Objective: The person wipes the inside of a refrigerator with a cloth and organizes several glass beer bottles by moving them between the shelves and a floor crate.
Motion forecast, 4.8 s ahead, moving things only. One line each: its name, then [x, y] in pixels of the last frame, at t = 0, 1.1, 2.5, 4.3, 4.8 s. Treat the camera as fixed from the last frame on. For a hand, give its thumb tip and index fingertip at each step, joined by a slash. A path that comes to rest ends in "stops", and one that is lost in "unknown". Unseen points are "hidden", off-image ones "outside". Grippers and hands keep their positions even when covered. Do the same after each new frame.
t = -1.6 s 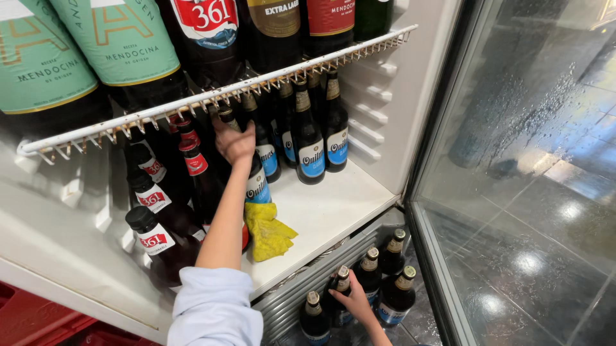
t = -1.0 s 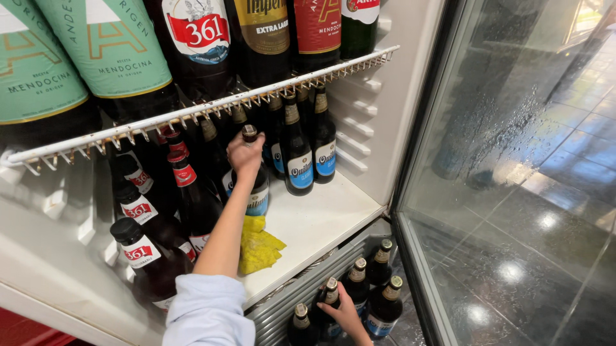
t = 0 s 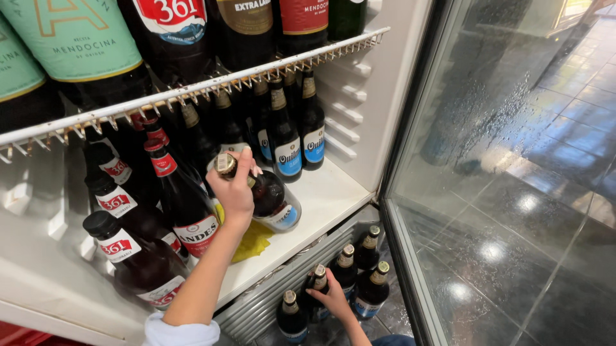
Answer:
Quilmes beer bottle with blue label: [266, 198] outside [258, 341] hidden outside
Quilmes beer bottle with blue label: [201, 146] [201, 146] [201, 146] [199, 167] [227, 165]
left hand: [248, 153]/[250, 175] [286, 328]/outside [269, 322]/[263, 319] unknown
right hand: [307, 294]/[312, 277] [307, 297]/[316, 271] [306, 298]/[316, 271] [176, 116]/[191, 114] [233, 112]/[236, 124]

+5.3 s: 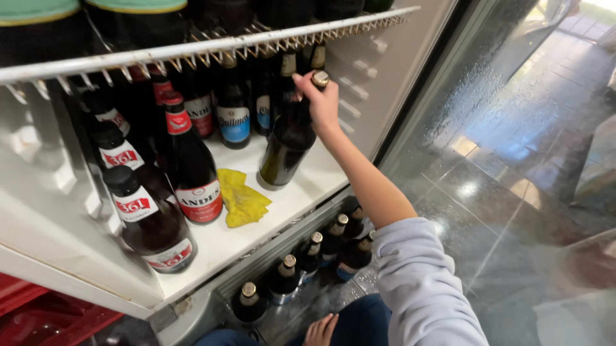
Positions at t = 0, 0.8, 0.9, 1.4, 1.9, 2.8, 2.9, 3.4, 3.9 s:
Quilmes beer bottle with blue label: [289, 140] [356, 221] [355, 237] [353, 267] [349, 263] [355, 286] [355, 286] [357, 285] [362, 282]
left hand: [331, 327]/[339, 313] outside/[332, 326] outside/[325, 329] outside/[318, 332] [339, 317]/[320, 288] [361, 309]/[342, 279] [362, 308]/[344, 277] [364, 302]/[343, 279] [368, 302]/[348, 274]
right hand: [296, 81]/[307, 96] [344, 164]/[364, 180] [344, 191]/[363, 206] [345, 241]/[359, 253] [345, 246]/[351, 254] [352, 270]/[358, 277] [354, 270]/[358, 276] [356, 266]/[362, 273] [365, 263]/[370, 268]

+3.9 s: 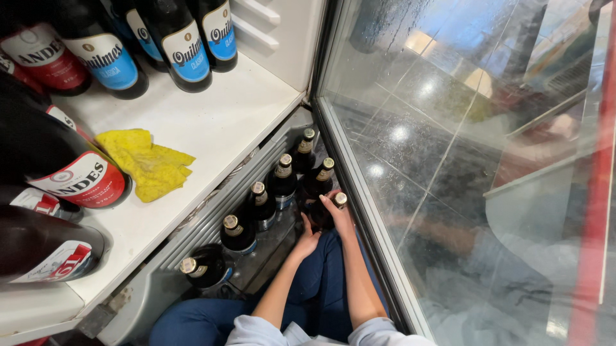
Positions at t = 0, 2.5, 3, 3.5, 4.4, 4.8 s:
Quilmes beer bottle with blue label: [321, 210] hidden hidden hidden [336, 209] [336, 209]
Quilmes beer bottle with blue label: [181, 47] [163, 28] [168, 42] [224, 123] [284, 219] [285, 217]
right hand: [316, 194]/[323, 198] outside outside [203, 52]/[220, 60] [282, 198]/[289, 202] [280, 198]/[287, 200]

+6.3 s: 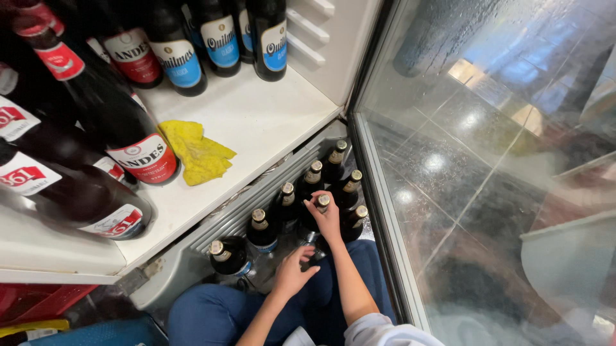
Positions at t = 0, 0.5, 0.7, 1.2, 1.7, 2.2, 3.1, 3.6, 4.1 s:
Quilmes beer bottle with blue label: [312, 217] [315, 220] [319, 218] [320, 218] [321, 209] [322, 211] [321, 219] [326, 221] [323, 208]
Quilmes beer bottle with blue label: [176, 55] [176, 55] [176, 55] [178, 33] [176, 35] [185, 38] [242, 102] [300, 221] [308, 239]
left hand: [319, 274]/[316, 254] [277, 165]/[261, 146] [239, 115]/[215, 96] [196, 21]/outside outside outside [233, 73]/[231, 76] [295, 183]/[284, 192] [317, 241]/[315, 247]
right hand: [304, 202]/[311, 197] [308, 199]/[314, 196] [311, 200]/[316, 198] [314, 203]/[319, 201] [310, 204]/[315, 202] [311, 203]/[316, 202] [314, 205]/[325, 189] [315, 204]/[325, 195] [312, 200]/[322, 200]

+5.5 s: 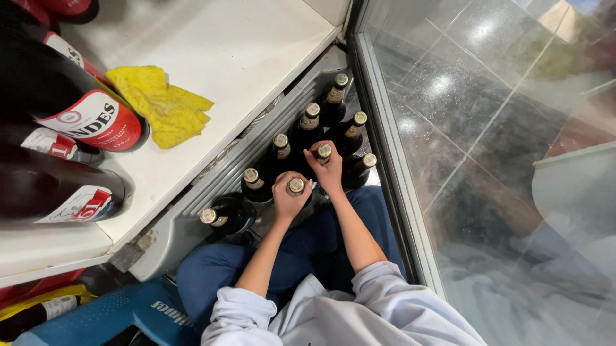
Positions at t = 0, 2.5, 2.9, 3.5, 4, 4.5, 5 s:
Quilmes beer bottle with blue label: [319, 165] hidden [327, 155] [326, 165] stops
Quilmes beer bottle with blue label: hidden outside outside [197, 35] [200, 154] [279, 272] [267, 267]
left hand: [312, 182]/[308, 184] outside outside [240, 67]/[168, 21] [254, 177]/[171, 113] [310, 253]/[257, 211] [300, 262]/[266, 226]

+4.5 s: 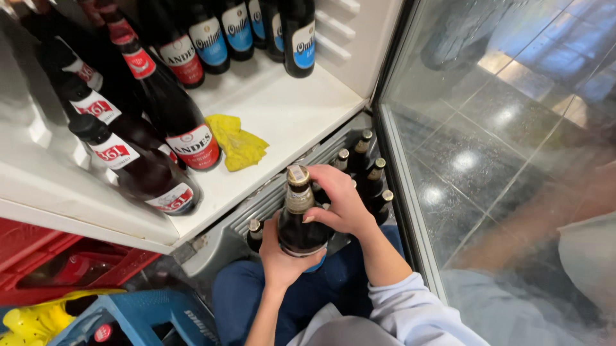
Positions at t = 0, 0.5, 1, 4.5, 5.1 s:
Quilmes beer bottle with blue label: [301, 224] [295, 256] stops
Quilmes beer bottle with blue label: [299, 38] [299, 38] [299, 38] [309, 93] [368, 186]
left hand: [323, 255]/[286, 219] [314, 279]/[289, 244] [306, 273]/[278, 241] [311, 261]/[285, 242] [308, 268]/[285, 246]
right hand: [305, 224]/[299, 178] [289, 258]/[292, 243] [286, 258]/[288, 243] [308, 21]/[315, 33] [373, 133]/[390, 150]

